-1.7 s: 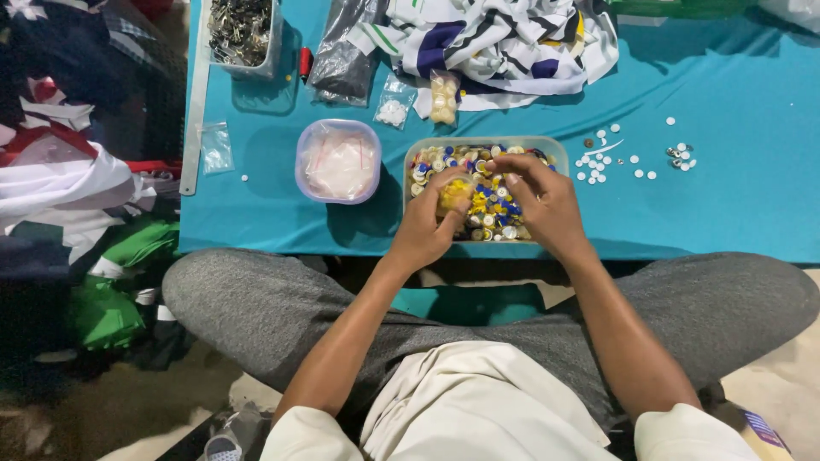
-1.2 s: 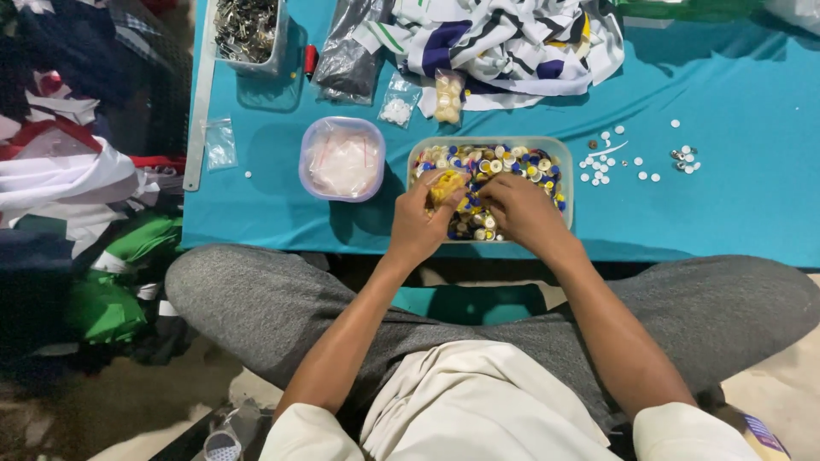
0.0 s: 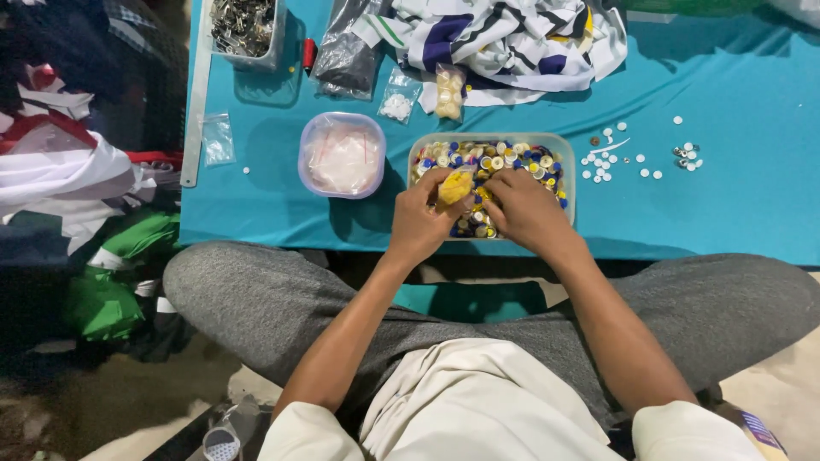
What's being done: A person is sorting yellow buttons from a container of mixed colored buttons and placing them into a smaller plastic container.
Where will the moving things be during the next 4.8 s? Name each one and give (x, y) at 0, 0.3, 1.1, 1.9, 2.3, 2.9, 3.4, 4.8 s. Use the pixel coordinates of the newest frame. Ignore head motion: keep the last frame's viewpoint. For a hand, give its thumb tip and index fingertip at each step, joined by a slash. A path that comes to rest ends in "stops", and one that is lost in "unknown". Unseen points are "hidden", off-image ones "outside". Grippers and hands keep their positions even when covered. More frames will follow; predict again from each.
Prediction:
small clear plastic bag of yellow buttons: (455, 187) (459, 189) (460, 196) (459, 194) (461, 195) (471, 209) (469, 206) (452, 201)
left hand: (473, 199)/(461, 174) (474, 197)/(467, 169) (482, 206)/(469, 170) (480, 209)/(470, 172) (480, 207)/(473, 171) (490, 220)/(480, 188) (490, 212)/(485, 196) (481, 200)/(475, 191)
right hand: (487, 203)/(487, 189) (484, 205)/(492, 199) (515, 180)/(498, 167) (516, 162)/(506, 158) (502, 183)/(507, 164) (494, 199)/(477, 194) (521, 176)/(512, 164) (495, 205)/(497, 195)

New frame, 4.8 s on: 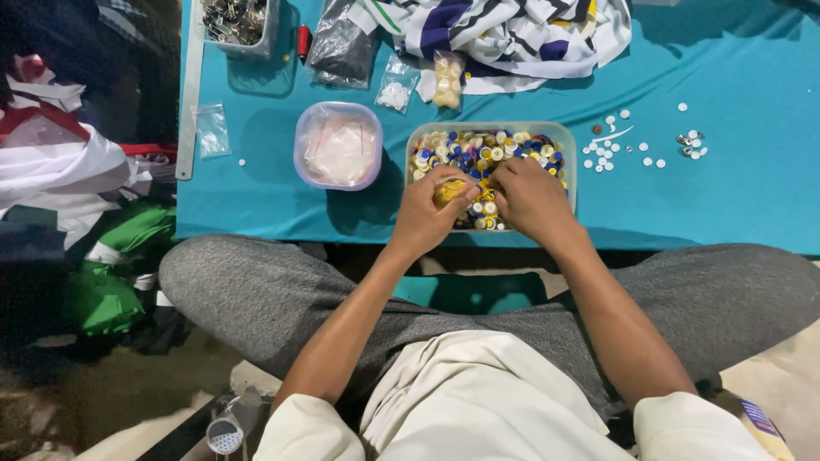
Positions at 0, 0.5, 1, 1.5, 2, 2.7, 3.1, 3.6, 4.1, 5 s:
small clear plastic bag of yellow buttons: (451, 192) (452, 194) (451, 192) (466, 201) (459, 198) (453, 193) (462, 195) stops
left hand: (481, 191)/(475, 181) (479, 193)/(474, 184) (475, 185)/(469, 186) (487, 207)/(478, 190) (487, 199)/(477, 188) (475, 193)/(469, 182) (485, 202)/(472, 183) (489, 212)/(483, 189) (485, 215)/(477, 184) (475, 204)/(481, 191)
right hand: (495, 196)/(497, 185) (492, 187)/(491, 182) (501, 159)/(496, 160) (487, 182)/(489, 178) (511, 163)/(520, 157) (496, 192)/(492, 185) (504, 167)/(498, 158) (489, 183)/(481, 177) (487, 202)/(474, 192) (486, 200)/(470, 189)

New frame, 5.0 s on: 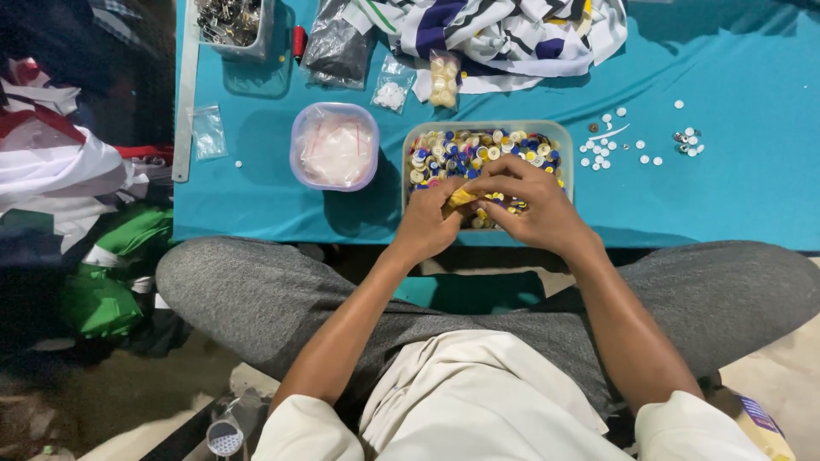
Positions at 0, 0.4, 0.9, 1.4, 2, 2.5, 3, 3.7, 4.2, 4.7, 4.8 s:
small clear plastic bag of yellow buttons: (461, 197) (461, 196) (464, 198) (468, 198) (467, 196) (468, 192) (467, 197) (445, 184) stops
left hand: (471, 203)/(478, 190) (472, 203)/(479, 174) (475, 214)/(481, 179) (473, 219)/(476, 189) (475, 211)/(478, 189) (470, 202)/(478, 191) (486, 208)/(485, 178) (472, 186)/(452, 169) stops
right hand: (482, 199)/(466, 188) (488, 196)/(466, 182) (482, 198)/(466, 181) (485, 193)/(475, 187) (482, 193)/(473, 185) (485, 189)/(477, 182) (494, 199)/(473, 182) (479, 196)/(468, 176) (504, 171)/(484, 159) (498, 167)/(491, 158) (502, 163)/(495, 156)

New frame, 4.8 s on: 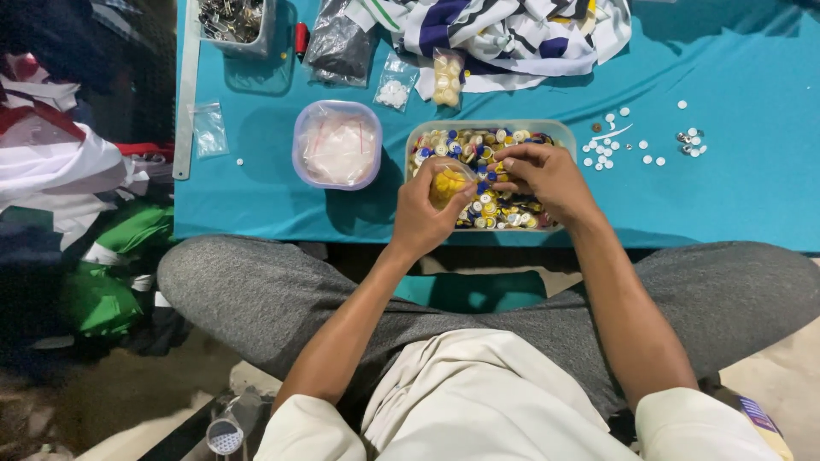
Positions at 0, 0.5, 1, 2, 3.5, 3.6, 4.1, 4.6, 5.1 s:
left hand: (475, 188)/(459, 170) (477, 189)/(460, 171) (486, 202)/(468, 182) (477, 183)/(467, 174) stops
right hand: (505, 162)/(497, 155) (504, 170)/(498, 157) (510, 165)/(500, 148) (504, 176)/(492, 161) (501, 189)/(495, 172) (493, 214)/(483, 178) (510, 172)/(497, 156) (510, 179)/(501, 153) (511, 174)/(502, 150)

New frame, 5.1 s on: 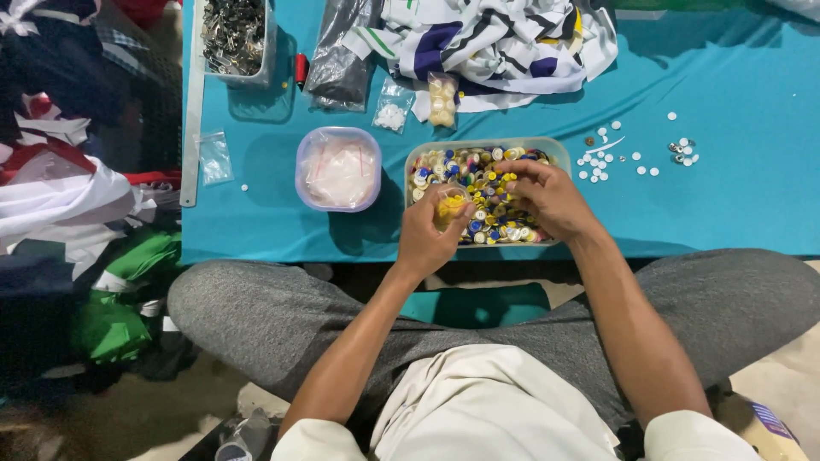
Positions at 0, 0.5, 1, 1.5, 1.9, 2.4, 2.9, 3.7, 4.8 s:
right hand: (507, 190)/(497, 168) (506, 190)/(499, 173) (510, 173)/(492, 161) (512, 182)/(495, 160) (506, 174)/(499, 163) (522, 162)/(511, 148) (496, 206)/(494, 199) (477, 201)/(475, 183) (513, 186)/(504, 178)

